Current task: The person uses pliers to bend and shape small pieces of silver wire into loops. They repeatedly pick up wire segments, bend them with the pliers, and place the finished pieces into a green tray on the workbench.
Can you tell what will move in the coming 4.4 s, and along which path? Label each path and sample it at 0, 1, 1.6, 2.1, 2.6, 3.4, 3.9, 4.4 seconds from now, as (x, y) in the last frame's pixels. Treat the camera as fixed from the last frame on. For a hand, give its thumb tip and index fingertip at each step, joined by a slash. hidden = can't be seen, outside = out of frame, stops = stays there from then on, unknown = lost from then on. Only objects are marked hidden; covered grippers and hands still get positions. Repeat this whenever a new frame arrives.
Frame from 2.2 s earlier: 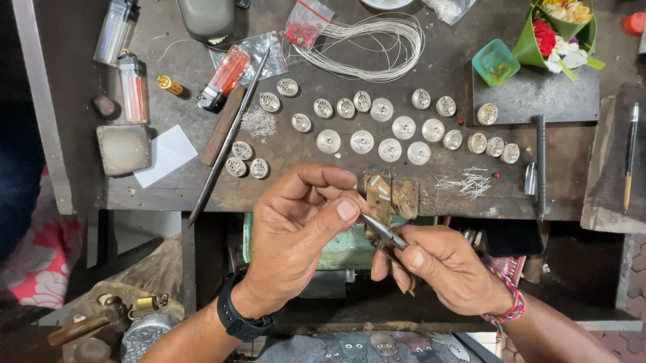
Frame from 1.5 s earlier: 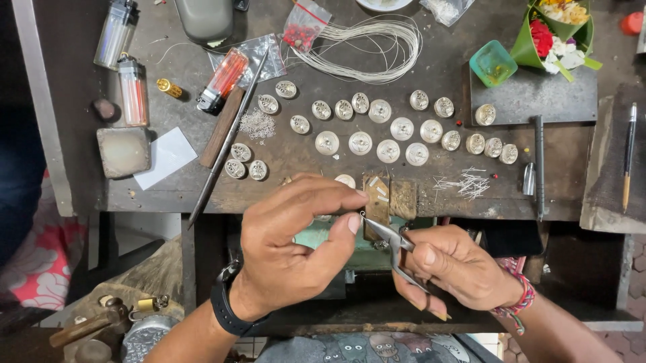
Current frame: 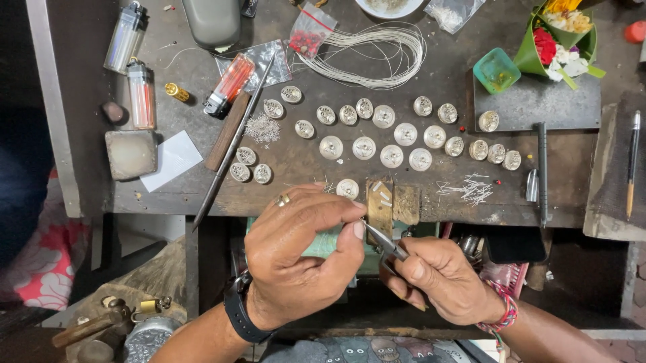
steel needle-nose pliers: (396, 250) (393, 248) (461, 243) (456, 230) (396, 234) (398, 237) stops
small silver wire piece: (362, 220) (363, 222) (415, 251) (416, 243) (365, 209) (368, 210) stops
left hand: (357, 220)/(358, 215) (356, 214)/(365, 221) (411, 243)/(413, 248) (409, 240)/(411, 240) (363, 214)/(368, 208) (364, 209)/(372, 208) (366, 214)/(370, 215) (369, 215)/(372, 215)
right hand: (409, 263)/(408, 291) (408, 260)/(418, 287) (421, 254)/(457, 262) (426, 248)/(458, 257) (409, 252)/(412, 247) (407, 253)/(422, 261) (411, 252)/(418, 257) (412, 254)/(418, 250)

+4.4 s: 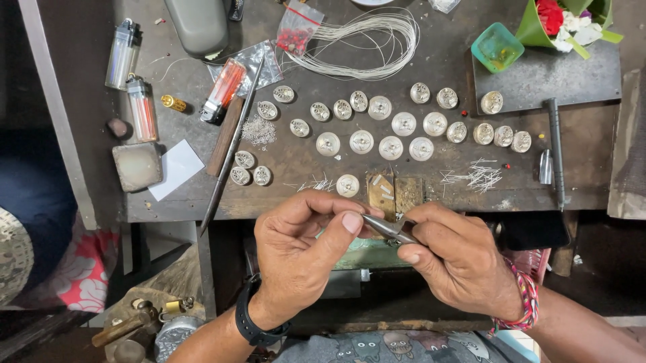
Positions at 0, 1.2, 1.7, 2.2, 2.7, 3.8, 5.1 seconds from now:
steel needle-nose pliers: (398, 235) (410, 243) (408, 247) (408, 247) (399, 240) (401, 241) (427, 225)
left hand: (356, 216)/(361, 215) (371, 227)/(370, 213) (371, 226)/(368, 215) (370, 226)/(367, 214) (358, 220)/(346, 203) (357, 218)/(342, 202) (258, 148)/(267, 135)
right hand: (409, 252)/(419, 246) (423, 259)/(440, 264) (417, 260)/(443, 270) (415, 263)/(440, 271) (405, 255)/(416, 250) (409, 254)/(428, 264) (424, 233)/(422, 248)

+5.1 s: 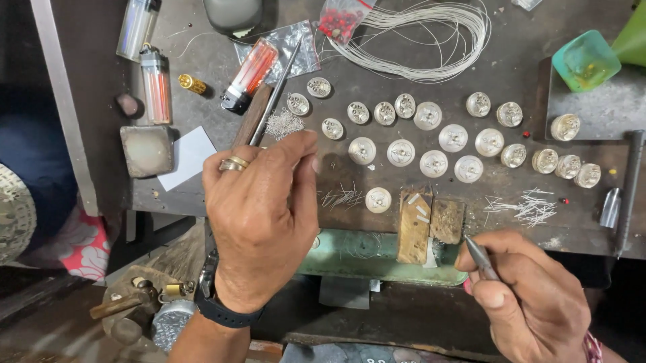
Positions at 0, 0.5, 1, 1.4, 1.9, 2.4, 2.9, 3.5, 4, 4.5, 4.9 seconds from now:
steel needle-nose pliers: (487, 269) (394, 234) (357, 211) (370, 214) (452, 291) (482, 303) (454, 298) (449, 299) (455, 306) (451, 287) (451, 296)
small silver wire piece: hidden hidden hidden (314, 194) (387, 263) (421, 300) (419, 272) (414, 275) (416, 283) (415, 268) (414, 271)
left hand: (299, 156)/(314, 143) (216, 189)/(192, 193) (213, 207)/(186, 205) (223, 199)/(234, 192) (390, 295)/(398, 272) (410, 299)/(417, 287) (410, 287)/(420, 269) (410, 291)/(422, 276) (411, 300)/(419, 282) (413, 292)/(423, 277) (407, 286)/(413, 272)
right hand: (488, 283)/(472, 291) (403, 255)/(440, 263) (359, 229)/(407, 233) (381, 236)/(434, 255) (488, 310)/(480, 336) (528, 336)/(489, 336) (485, 318)/(484, 333) (477, 315)/(479, 332) (475, 338)/(460, 332) (453, 316)/(466, 295) (475, 322)/(437, 327)

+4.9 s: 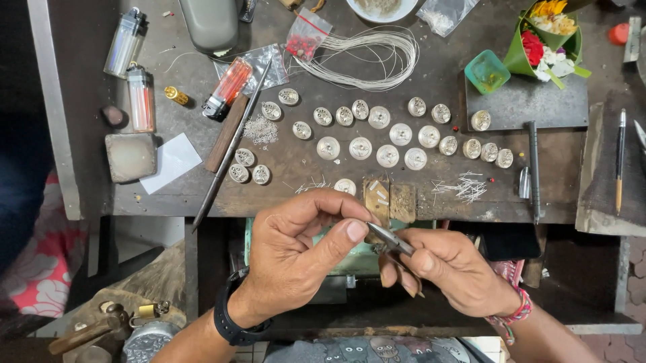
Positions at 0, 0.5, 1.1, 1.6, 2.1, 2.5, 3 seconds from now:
left hand: (359, 223)/(364, 218) (369, 234)/(371, 224) (365, 233)/(367, 221) (362, 236)/(366, 232) (370, 229)/(378, 218) (370, 225)/(375, 215) (368, 223)/(375, 214)
right hand: (415, 257)/(393, 277) (426, 266)/(416, 287) (402, 256)/(424, 245) (421, 266)/(404, 290) (417, 264)/(424, 268) (409, 251)/(422, 244) (399, 253)/(420, 242)

